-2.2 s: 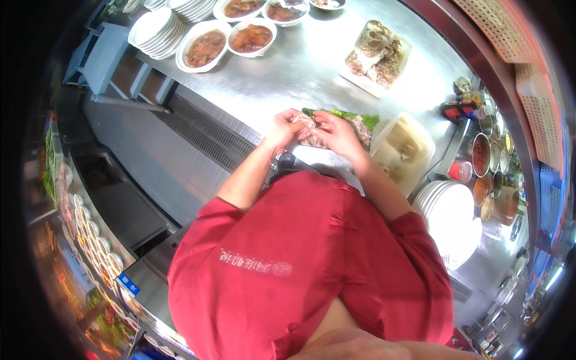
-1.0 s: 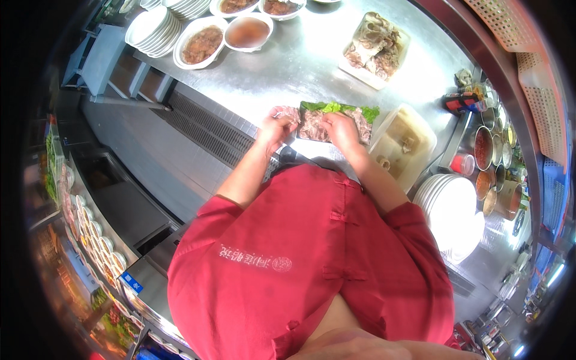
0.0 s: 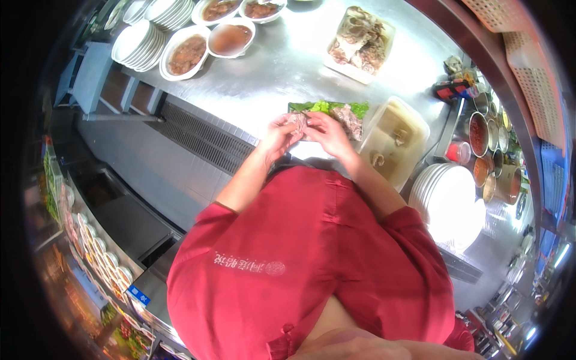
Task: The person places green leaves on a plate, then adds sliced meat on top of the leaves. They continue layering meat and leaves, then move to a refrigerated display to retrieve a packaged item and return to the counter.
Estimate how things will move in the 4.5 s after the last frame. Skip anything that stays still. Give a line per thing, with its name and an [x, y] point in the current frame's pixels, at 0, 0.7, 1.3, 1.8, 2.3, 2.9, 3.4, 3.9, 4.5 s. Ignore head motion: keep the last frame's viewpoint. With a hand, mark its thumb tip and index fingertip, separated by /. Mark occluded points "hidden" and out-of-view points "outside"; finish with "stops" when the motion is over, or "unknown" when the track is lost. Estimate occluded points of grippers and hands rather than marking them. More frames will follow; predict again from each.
handful of sliced meat: [297, 123] [294, 135] [296, 129] [271, 113] [286, 118] [333, 118] [355, 101] [365, 98] [353, 116]
left hand: [295, 124]/[297, 117] [293, 139]/[296, 135] [297, 131]/[297, 126] [272, 116]/[275, 110] [284, 122]/[286, 116] [325, 116]/[324, 113] [356, 97]/[356, 93] [358, 104]/[361, 99] [352, 118]/[355, 113]
right hand: [308, 131]/[309, 118] [301, 137]/[302, 135] [302, 130]/[301, 123] [310, 123]/[310, 114] [317, 129]/[319, 122] [331, 122]/[333, 113] [356, 102]/[359, 98] [362, 105]/[364, 99] [359, 117]/[357, 114]

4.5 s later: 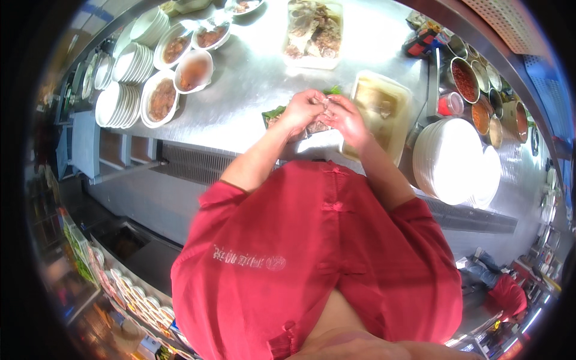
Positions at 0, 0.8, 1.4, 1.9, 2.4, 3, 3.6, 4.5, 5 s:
curved pale meat strip: [367, 138] [367, 138] [366, 138] [325, 122] [316, 140] [321, 110] hidden hidden hidden
small pale meat slice: [385, 106] [385, 106] [385, 106] [385, 106] [385, 106] [385, 106] [382, 106] [341, 117] [304, 143]
left hand: [323, 107]/[325, 101] [314, 111]/[316, 105] [311, 111]/[310, 101] [327, 130]/[325, 118] [313, 143]/[314, 139] [319, 117]/[318, 109] [301, 110]/[304, 104] [336, 125]/[339, 125] [299, 149]/[300, 146]
right hand: [330, 104]/[328, 101] [326, 125]/[328, 115] [369, 138]/[370, 135] [333, 124]/[336, 122] [318, 142]/[318, 140] [329, 118]/[326, 108] [382, 113]/[381, 109] [352, 118]/[346, 110] [305, 143]/[305, 139]

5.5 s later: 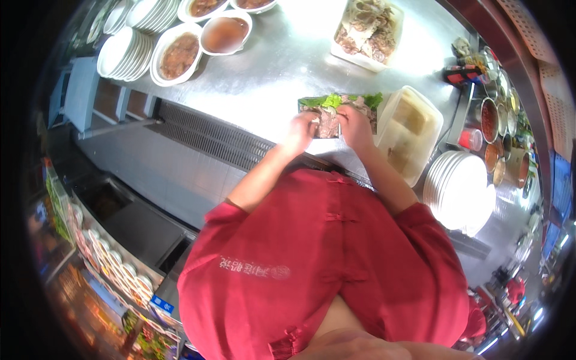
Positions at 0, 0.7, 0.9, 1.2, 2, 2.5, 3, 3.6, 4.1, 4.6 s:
left hand: [318, 125]/[318, 115] [320, 123]/[321, 115] [320, 116]/[323, 109] [291, 121]/[290, 115] [255, 244]/[257, 243] [249, 262]/[250, 262] [217, 238]/[217, 239] [154, 207]/[157, 207] [111, 198]/[114, 197] [79, 166]/[81, 166]
right hand: [338, 116]/[338, 107] [339, 113]/[338, 109] [332, 114]/[330, 110] [393, 142]/[392, 140] [370, 116]/[367, 110] [393, 117]/[392, 112] [275, 74]/[264, 74] [93, 141]/[93, 141] [78, 129]/[79, 129] [62, 109]/[61, 110]

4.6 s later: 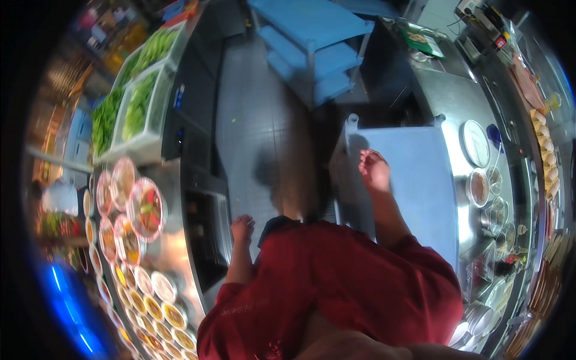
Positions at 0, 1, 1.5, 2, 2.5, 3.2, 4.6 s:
blue utility cart: [311, 27] [327, 9] outside stops
white faucet handle: hidden [434, 21] [438, 34] stops
left hand: [246, 217]/[247, 215] [334, 60]/[335, 60] [398, 20]/[401, 22] [440, 58]/[440, 60] [441, 54]/[441, 61] [434, 62]/[436, 65] [438, 55]/[439, 58]
right hand: [370, 153]/[368, 152] [428, 61]/[422, 60] [438, 38]/[441, 44] [444, 51]/[442, 52] [437, 60]/[434, 60] [432, 65]/[430, 67] [438, 58]/[436, 56]

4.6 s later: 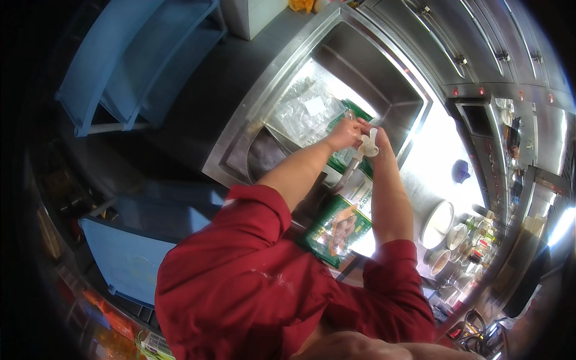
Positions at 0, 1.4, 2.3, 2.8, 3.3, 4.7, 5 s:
white faucet handle: [369, 144] [381, 141] [374, 158] hidden hidden hidden hidden
left hand: [364, 130]/[366, 132] [356, 117]/[360, 120] [316, 181]/[313, 168] [380, 345]/[379, 344] [348, 323]/[347, 321] [418, 310]/[416, 311] [418, 317]/[417, 317]
right hand: [363, 122]/[356, 118] [361, 126]/[366, 128] [357, 305]/[361, 302] outside [288, 336]/[286, 335] outside outside

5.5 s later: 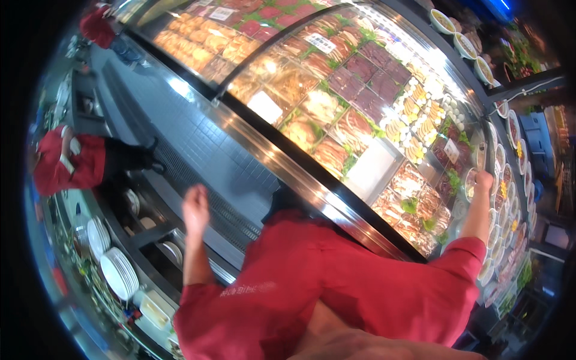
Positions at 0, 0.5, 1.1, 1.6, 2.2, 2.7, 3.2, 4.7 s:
square tray of dark-edged meat slices: [355, 131] [355, 131] [355, 131] [355, 131] [355, 131] [354, 131] [374, 144] hidden
square tray of pale meat slices with lettuce: [332, 157] [332, 157] [332, 157] [332, 157] [332, 157] [331, 157] [352, 171] hidden
left hand: [202, 190]/[204, 192] [395, 127]/[399, 128] [367, 181]/[377, 180] [271, 131]/[280, 125] [292, 135]/[299, 130] [294, 132]/[299, 129] [339, 154]/[340, 146] [210, 334]/[212, 331]
right hand: [480, 173]/[479, 177] [449, 158]/[447, 156] [383, 146]/[374, 149] [333, 107]/[331, 116] [355, 162]/[358, 162] [354, 164]/[356, 166] [372, 179]/[374, 183] [190, 283]/[191, 278]

